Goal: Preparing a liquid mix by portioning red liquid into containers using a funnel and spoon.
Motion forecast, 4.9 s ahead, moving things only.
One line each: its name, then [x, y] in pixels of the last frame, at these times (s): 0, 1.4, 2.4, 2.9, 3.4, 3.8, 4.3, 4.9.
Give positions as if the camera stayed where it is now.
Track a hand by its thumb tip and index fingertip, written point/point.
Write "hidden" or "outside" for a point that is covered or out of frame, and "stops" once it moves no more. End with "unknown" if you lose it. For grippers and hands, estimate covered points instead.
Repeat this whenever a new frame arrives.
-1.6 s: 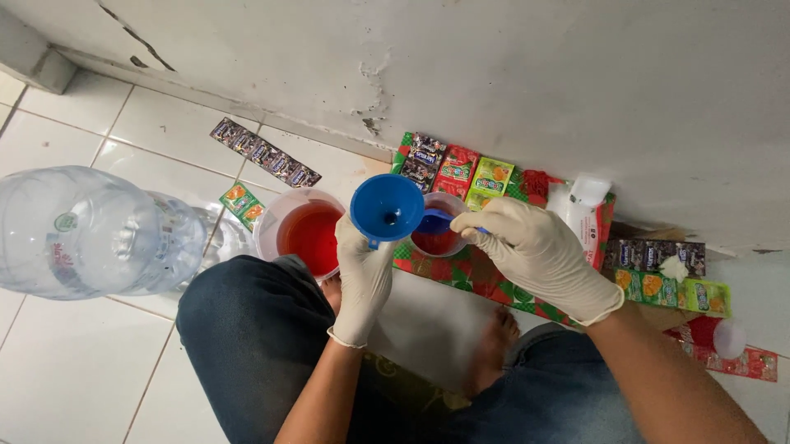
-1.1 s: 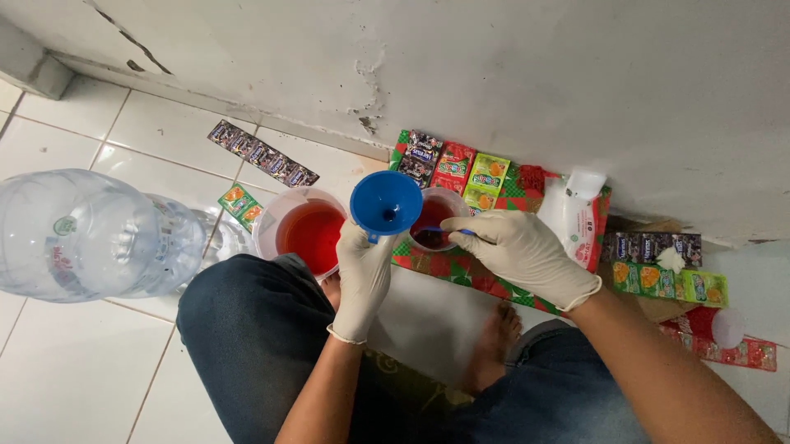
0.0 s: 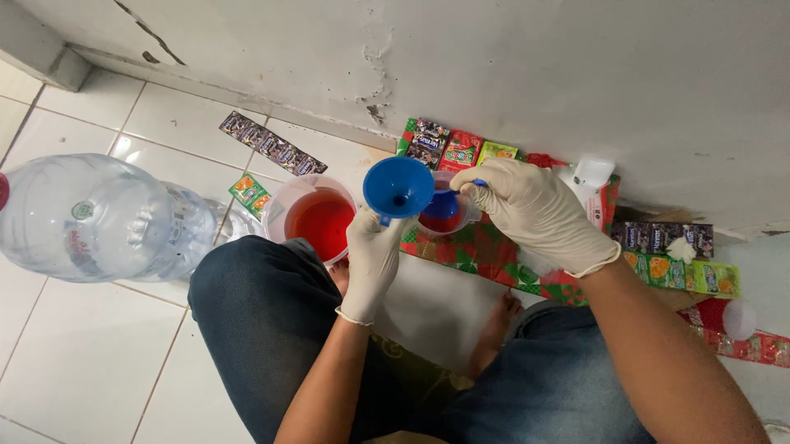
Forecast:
left hand: [411, 206]/[413, 209] [402, 193]/[363, 165] [410, 214]/[384, 179] [407, 215]/[386, 181] [407, 216]/[388, 184] [407, 193]/[366, 163] [407, 192]/[366, 163] [408, 213]/[393, 182]

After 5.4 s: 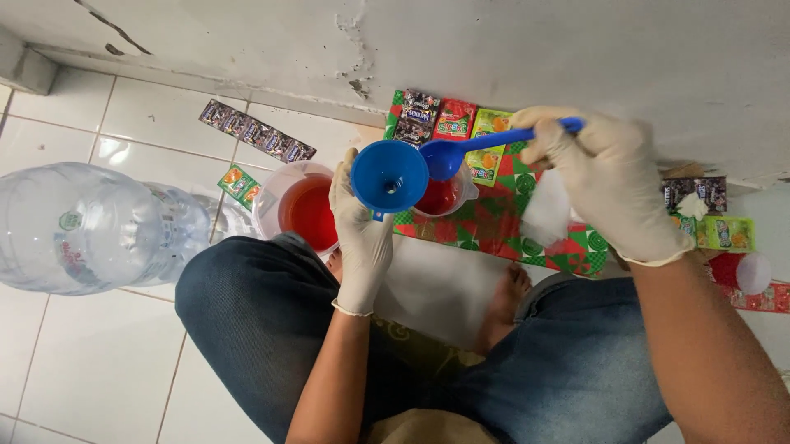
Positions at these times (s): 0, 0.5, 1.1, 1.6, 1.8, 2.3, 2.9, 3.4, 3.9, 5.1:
blue plastic funnel: [389, 176] [392, 174] [379, 176] [371, 175] [375, 177] [378, 177] stops
blue plastic ladle: [494, 141] [554, 130] [446, 197] [442, 208] [444, 207] [447, 199] [558, 125] [473, 177] [459, 181] [457, 171]
left hand: [406, 198]/[392, 174] [412, 195]/[397, 174] [404, 195]/[390, 183] [391, 196]/[380, 188] [391, 197]/[384, 190] [394, 199]/[385, 186] [400, 199]/[386, 183] [391, 198]/[381, 185] [393, 188]/[382, 187] [387, 184]/[369, 173]
right hand: [534, 132]/[518, 125] [666, 115]/[621, 113] [488, 249]/[482, 226] [485, 279]/[468, 250] [483, 277]/[471, 246] [478, 262]/[468, 226] [629, 138]/[598, 119] [491, 186]/[474, 171] [476, 183]/[460, 172] [473, 173]/[457, 167]

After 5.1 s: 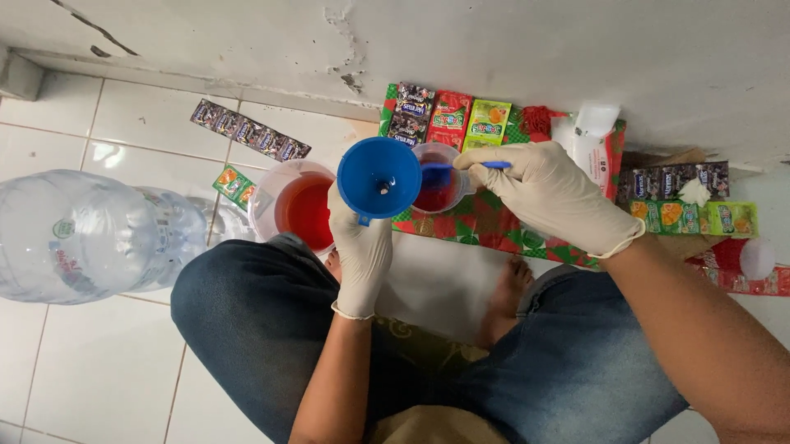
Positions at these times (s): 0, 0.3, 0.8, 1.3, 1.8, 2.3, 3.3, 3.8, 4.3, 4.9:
blue plastic ladle: [454, 166] [454, 166] [453, 171] [452, 167] [452, 171] [451, 167] [451, 175] [457, 175] [445, 191] [450, 175]
left hand: [384, 182]/[365, 172] [387, 181]/[363, 170] [399, 197]/[368, 171] stops
right hand: [471, 168]/[454, 162] [470, 165]/[454, 160] [468, 166]/[452, 163] [467, 172]/[456, 166] [466, 175]/[454, 166] [465, 176]/[454, 169] [466, 171]/[453, 172] [470, 171]/[459, 173] [459, 198]/[449, 195] [466, 180]/[450, 176]

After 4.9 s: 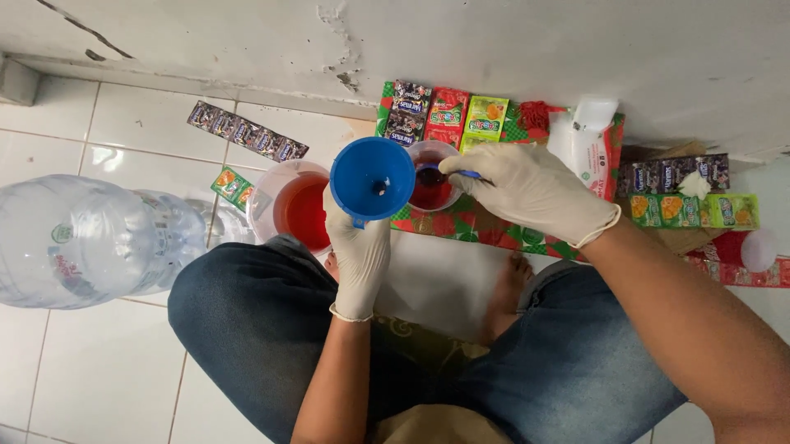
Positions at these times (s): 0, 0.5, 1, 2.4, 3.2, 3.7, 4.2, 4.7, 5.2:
blue plastic funnel: [372, 179] [377, 176] [373, 176] [374, 176] [374, 177] [377, 177] [386, 179] [387, 181] [380, 180]
blue plastic ladle: [444, 171] [452, 167] [442, 184] [443, 182] [449, 165] [471, 153] [543, 107] [541, 114] [465, 181]
left hand: [395, 199]/[365, 174] [398, 196]/[366, 169] [384, 186]/[357, 169] [396, 195]/[368, 171] [398, 196]/[364, 169] [399, 196]/[370, 172] [405, 199]/[378, 170] [406, 200]/[382, 168] [412, 198]/[377, 171]
right hand: [461, 176]/[445, 173] [461, 160]/[452, 158] [464, 183]/[456, 185] [461, 185]/[450, 179] [466, 180]/[452, 174] [490, 148]/[471, 147] [599, 75]/[568, 79] [638, 90]/[598, 86] [517, 210]/[506, 190]

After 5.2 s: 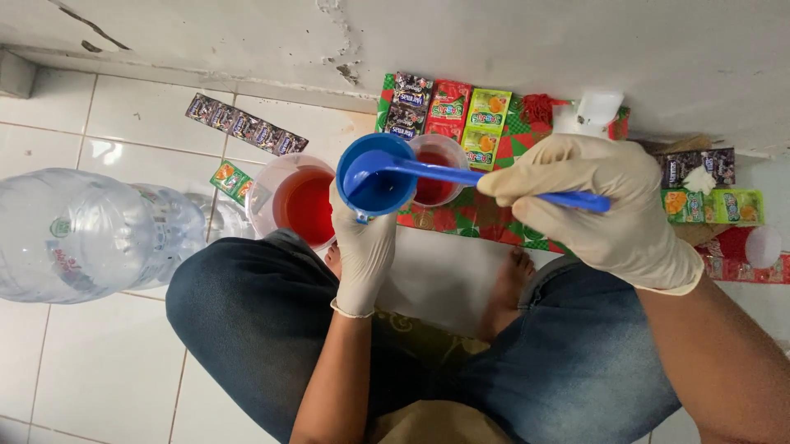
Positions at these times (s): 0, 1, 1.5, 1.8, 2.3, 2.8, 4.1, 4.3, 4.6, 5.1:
blue plastic ladle: [463, 178] [547, 72] [466, 158] [449, 167] [441, 164] [441, 170] [454, 154] [449, 166] [436, 172] [437, 172]
left hand: [410, 195]/[374, 168] [397, 197]/[369, 168] stops
right hand: [516, 208]/[505, 187] [634, 65]/[604, 52] [486, 140]/[470, 139] [466, 159]/[452, 155] [457, 165]/[440, 158] [451, 157]/[438, 157] [460, 151]/[455, 147] [452, 153]/[448, 150] [443, 172]/[435, 163] [449, 167]/[439, 161]

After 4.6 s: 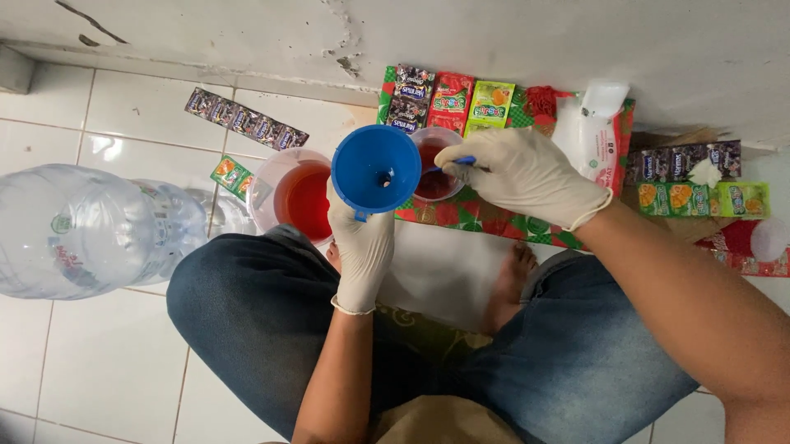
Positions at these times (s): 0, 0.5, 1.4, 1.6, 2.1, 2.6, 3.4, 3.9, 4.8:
blue plastic ladle: [442, 166] [443, 166] [450, 155] [447, 165] [445, 167] [449, 154] [457, 147] stops
left hand: [397, 191]/[375, 169] [398, 191]/[376, 167] [399, 192]/[373, 167] [399, 191]/[375, 166] [400, 189]/[374, 166] [400, 189]/[372, 164] [402, 191]/[373, 162] [400, 191]/[374, 166] [379, 172]/[358, 157]
right hand: [449, 166]/[441, 157] [454, 161]/[444, 156] [456, 143]/[447, 146] [455, 154]/[446, 153] [459, 169]/[442, 165] [459, 143]/[446, 142] [466, 148]/[454, 143] [472, 141]/[461, 140] [476, 147]/[455, 140]

